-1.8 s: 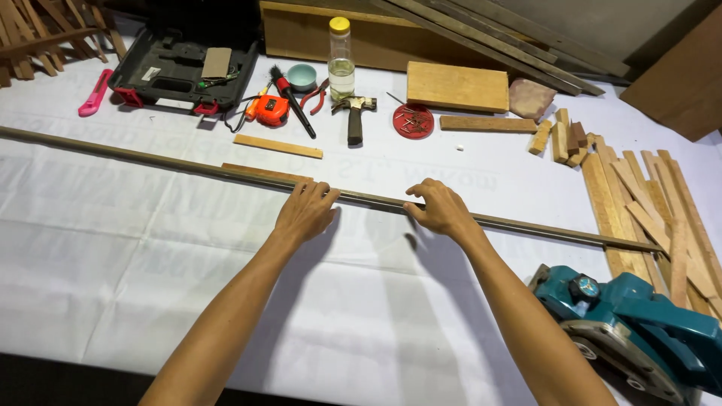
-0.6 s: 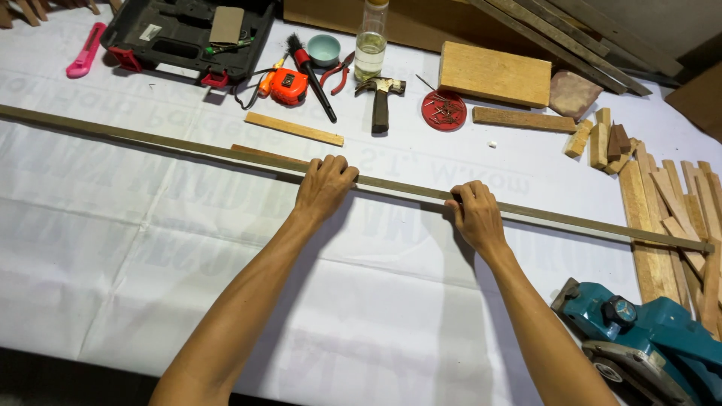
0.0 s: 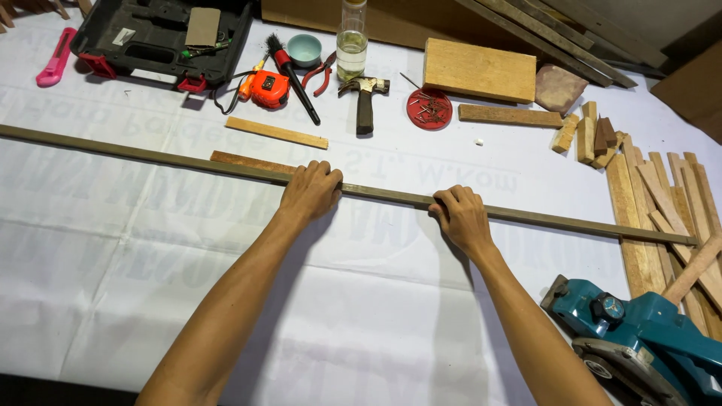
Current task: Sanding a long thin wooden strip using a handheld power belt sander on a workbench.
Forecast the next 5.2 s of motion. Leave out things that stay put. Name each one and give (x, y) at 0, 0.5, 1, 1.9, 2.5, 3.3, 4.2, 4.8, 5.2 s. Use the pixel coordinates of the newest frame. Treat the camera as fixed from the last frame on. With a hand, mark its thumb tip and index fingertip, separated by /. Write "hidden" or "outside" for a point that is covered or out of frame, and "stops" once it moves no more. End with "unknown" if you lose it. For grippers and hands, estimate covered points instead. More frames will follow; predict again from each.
long thin wooden strip: (333, 186) (308, 192) stops
teal power sander: (643, 344) (643, 344) (643, 344) (605, 313) (603, 317) (634, 295) (552, 222) (545, 222) (525, 219)
left hand: (336, 192)/(334, 184) (335, 191)/(340, 153) (413, 205)/(428, 169) (606, 304)/(616, 274) (616, 301)/(597, 276) (668, 308)/(633, 284) (562, 238)/(533, 219) (553, 233)/(526, 217) (527, 227)/(503, 213)
right hand: (428, 209)/(436, 201) (442, 208)/(445, 185) (510, 241)/(515, 225) (716, 358)/outside (695, 345)/(714, 332) outside (628, 246)/(631, 235) (610, 244)/(611, 226) (584, 237)/(585, 218)

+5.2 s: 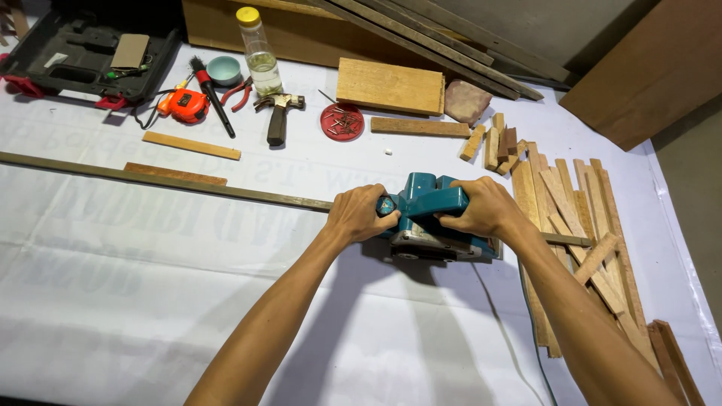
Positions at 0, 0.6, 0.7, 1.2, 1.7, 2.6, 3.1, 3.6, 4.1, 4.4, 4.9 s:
teal power sander: (434, 219) (342, 205) (329, 203) (295, 197) (350, 204) (511, 216) (480, 212) (433, 208) (375, 202) (337, 199) (275, 188)
left hand: (396, 215)/(379, 204) (304, 198)/(288, 182) (291, 192)/(274, 175) (259, 184)/(247, 175) (297, 177)/(285, 178) (466, 198)/(452, 201) (436, 196)/(422, 197) (389, 191)/(375, 190) (329, 183)/(315, 184) (294, 180)/(281, 182) (236, 169)/(226, 170)
right hand: (444, 222)/(449, 205) (340, 204)/(347, 187) (325, 202)/(332, 182) (291, 204)/(303, 186) (344, 208)/(342, 187) (523, 224)/(516, 217) (488, 220)/(491, 216) (436, 210)/(449, 208) (369, 201)/(388, 200) (328, 195)/(349, 196) (262, 184)/(285, 186)

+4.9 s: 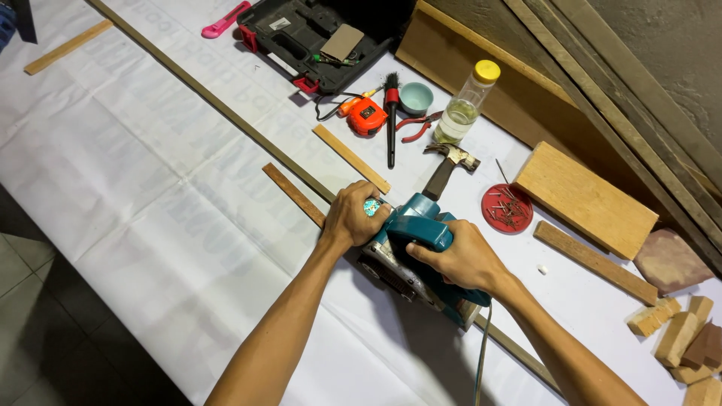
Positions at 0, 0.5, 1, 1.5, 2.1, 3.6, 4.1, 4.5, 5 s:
teal power sander: (417, 254) (383, 229) (429, 266) outside outside (481, 308) (419, 252) (377, 221) (353, 201)
left hand: (386, 209)/(375, 201) (358, 187)/(349, 179) (394, 214)/(380, 206) (588, 360)/(559, 347) outside (443, 256)/(427, 251) (386, 210)/(372, 206) (348, 182)/(338, 181) (324, 165)/(315, 162)
right hand: (410, 250)/(431, 261) (376, 223)/(399, 232) (424, 267)/(443, 271) outside outside (482, 313)/(491, 302) (412, 251)/(427, 241) (366, 217)/(386, 219) (337, 193)/(359, 199)

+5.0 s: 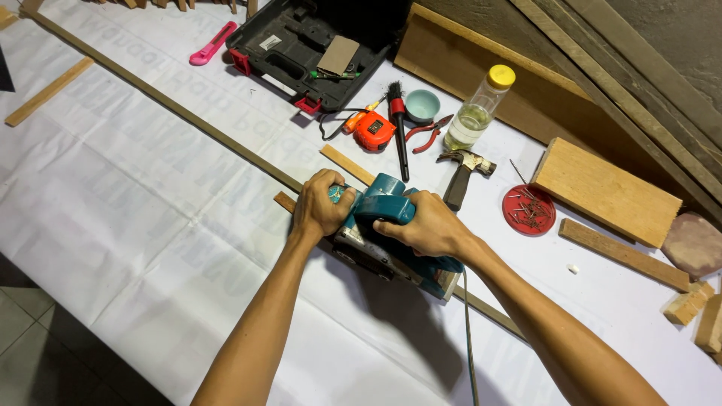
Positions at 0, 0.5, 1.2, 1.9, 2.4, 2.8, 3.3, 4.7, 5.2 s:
long thin wooden strip: (291, 183) (291, 183) (291, 183) (291, 183) (291, 183) (291, 183) (291, 183) (430, 272) (414, 258)
teal power sander: (389, 230) (399, 249) outside outside outside outside outside outside outside
left hand: (351, 192)/(339, 189) (358, 204)/(347, 199) (590, 340)/(561, 324) outside outside outside outside (476, 306)/(479, 291) (457, 295)/(456, 286)
right hand: (378, 227)/(398, 228) (389, 252)/(414, 249) outside outside outside outside outside (545, 353)/(548, 335) (543, 347)/(550, 343)

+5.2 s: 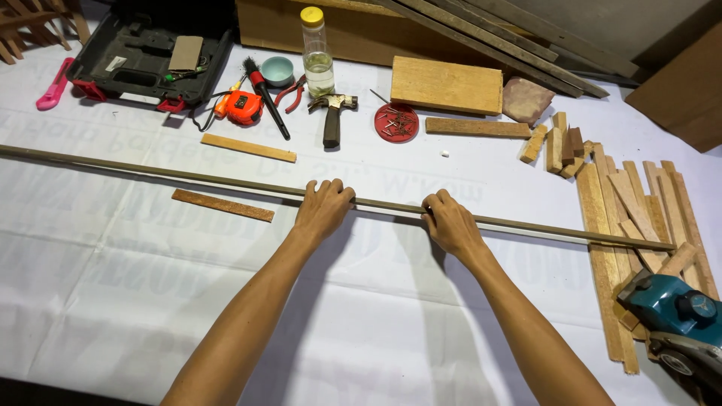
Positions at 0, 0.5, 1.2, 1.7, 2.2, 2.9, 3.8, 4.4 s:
long thin wooden strip: (310, 194) (313, 194) (280, 190) stops
teal power sander: (683, 327) (683, 327) (683, 327) (683, 327) (683, 327) outside outside (705, 289)
left hand: (349, 205)/(347, 200) (344, 203)/(346, 201) (341, 206)/(351, 166) (460, 210)/(467, 193) (619, 286)/(635, 268) outside/(711, 279) outside (664, 282)/(628, 258)
right hand: (424, 215)/(429, 210) (425, 218)/(428, 212) (452, 218)/(450, 185) (553, 237)/(558, 211) outside outside outside outside

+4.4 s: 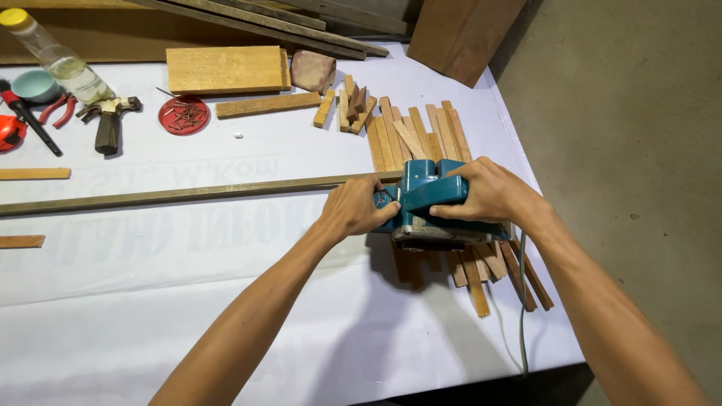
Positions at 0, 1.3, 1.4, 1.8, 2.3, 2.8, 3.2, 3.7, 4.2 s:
teal power sander: (438, 206) (302, 179) (285, 180) (206, 185) (106, 188) (47, 194) (34, 197) (102, 208) (305, 222)
left hand: (395, 209)/(375, 195) (262, 183)/(247, 175) (246, 185)/(231, 178) (162, 189)/(147, 184) (57, 192)/(45, 187) outside outside (39, 181)/(28, 171) (271, 178)/(267, 164)
right hand: (436, 217)/(448, 191) (298, 183)/(309, 170) (279, 184)/(289, 171) (188, 187)/(206, 176) (66, 187)/(97, 173) outside/(34, 172) outside/(14, 184) (37, 200)/(82, 193) (269, 203)/(293, 201)

